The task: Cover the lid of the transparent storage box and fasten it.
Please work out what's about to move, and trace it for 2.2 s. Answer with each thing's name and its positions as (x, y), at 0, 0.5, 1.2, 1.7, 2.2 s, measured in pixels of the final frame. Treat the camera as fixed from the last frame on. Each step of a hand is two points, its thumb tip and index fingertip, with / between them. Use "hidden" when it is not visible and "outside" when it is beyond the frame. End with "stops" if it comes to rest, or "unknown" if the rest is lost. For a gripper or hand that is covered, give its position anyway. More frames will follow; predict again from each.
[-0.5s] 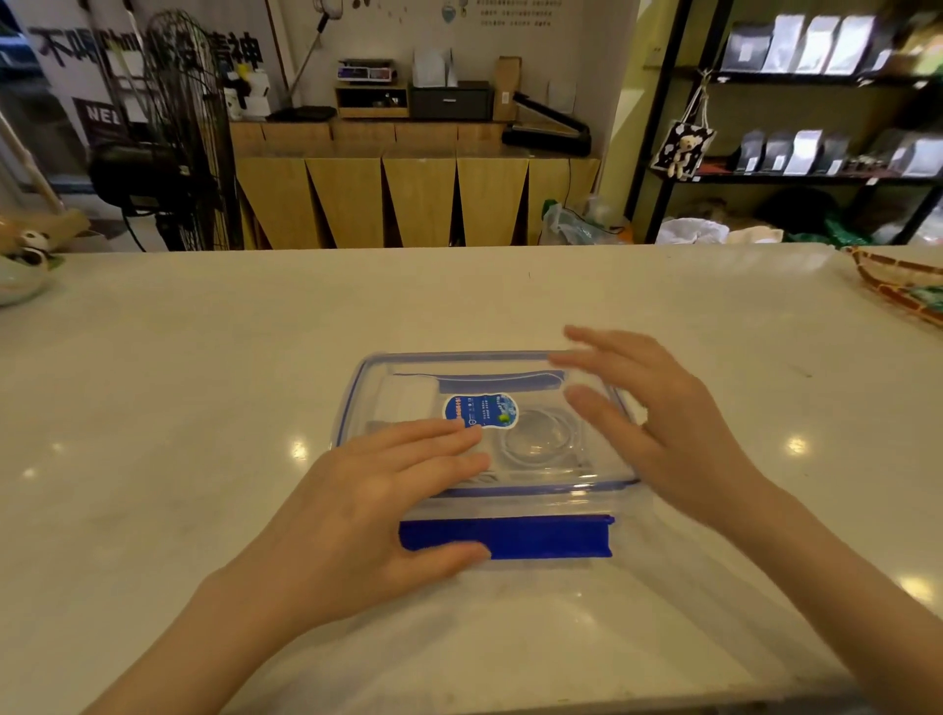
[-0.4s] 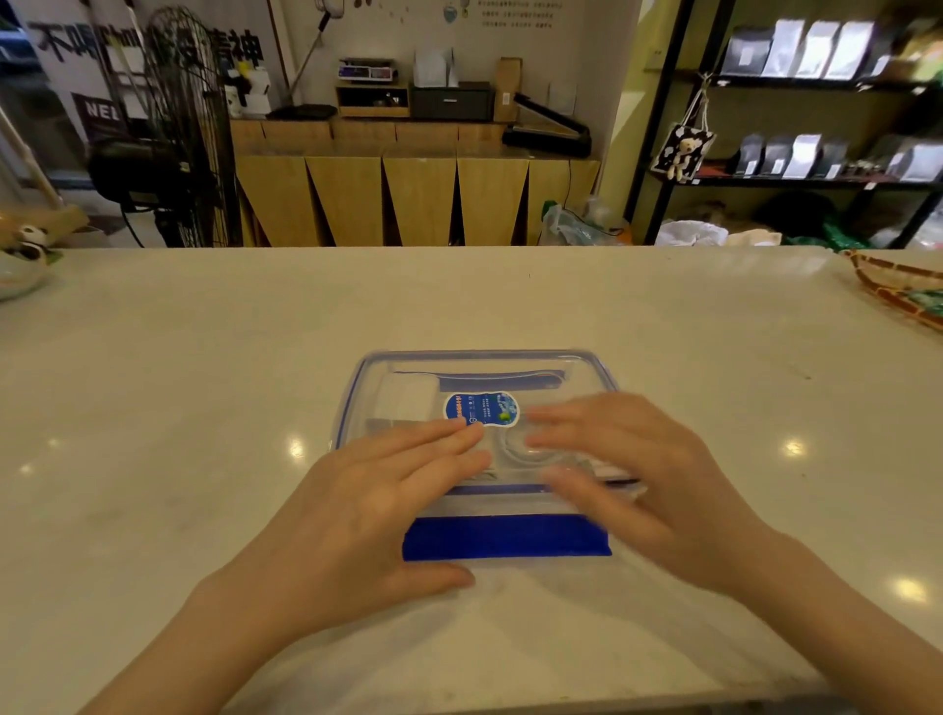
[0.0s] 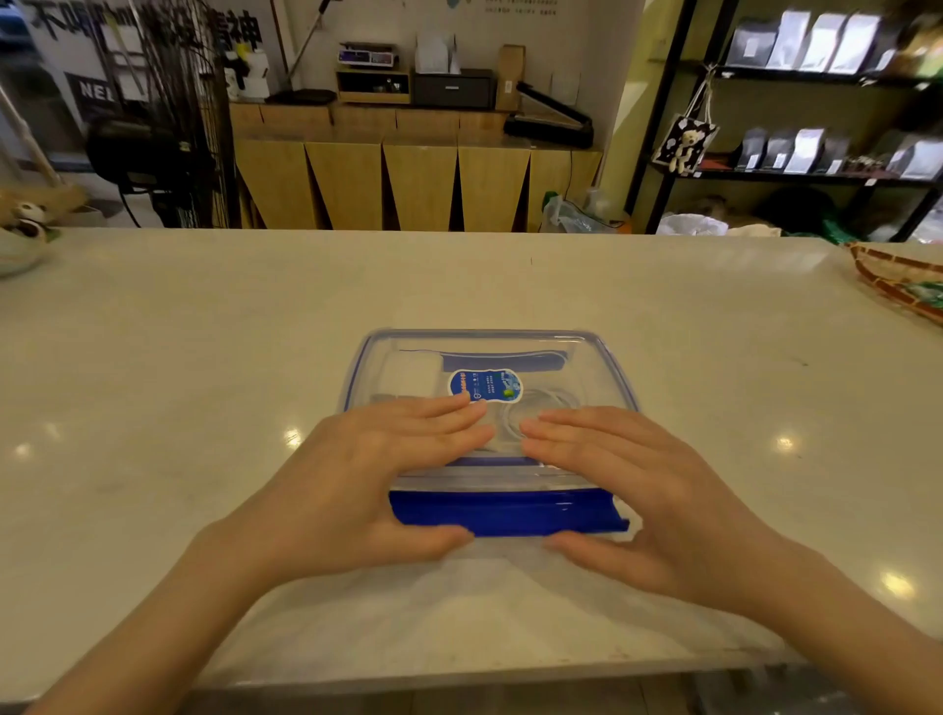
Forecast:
left hand: (473, 536)/(495, 426) (483, 501)/(493, 420) (479, 352)/(483, 338) (475, 337)/(461, 330) (467, 327)/(469, 326)
right hand: (538, 538)/(517, 440) (549, 480)/(519, 435) (517, 330)/(505, 314) (508, 331)/(510, 328) (512, 326)/(503, 327)

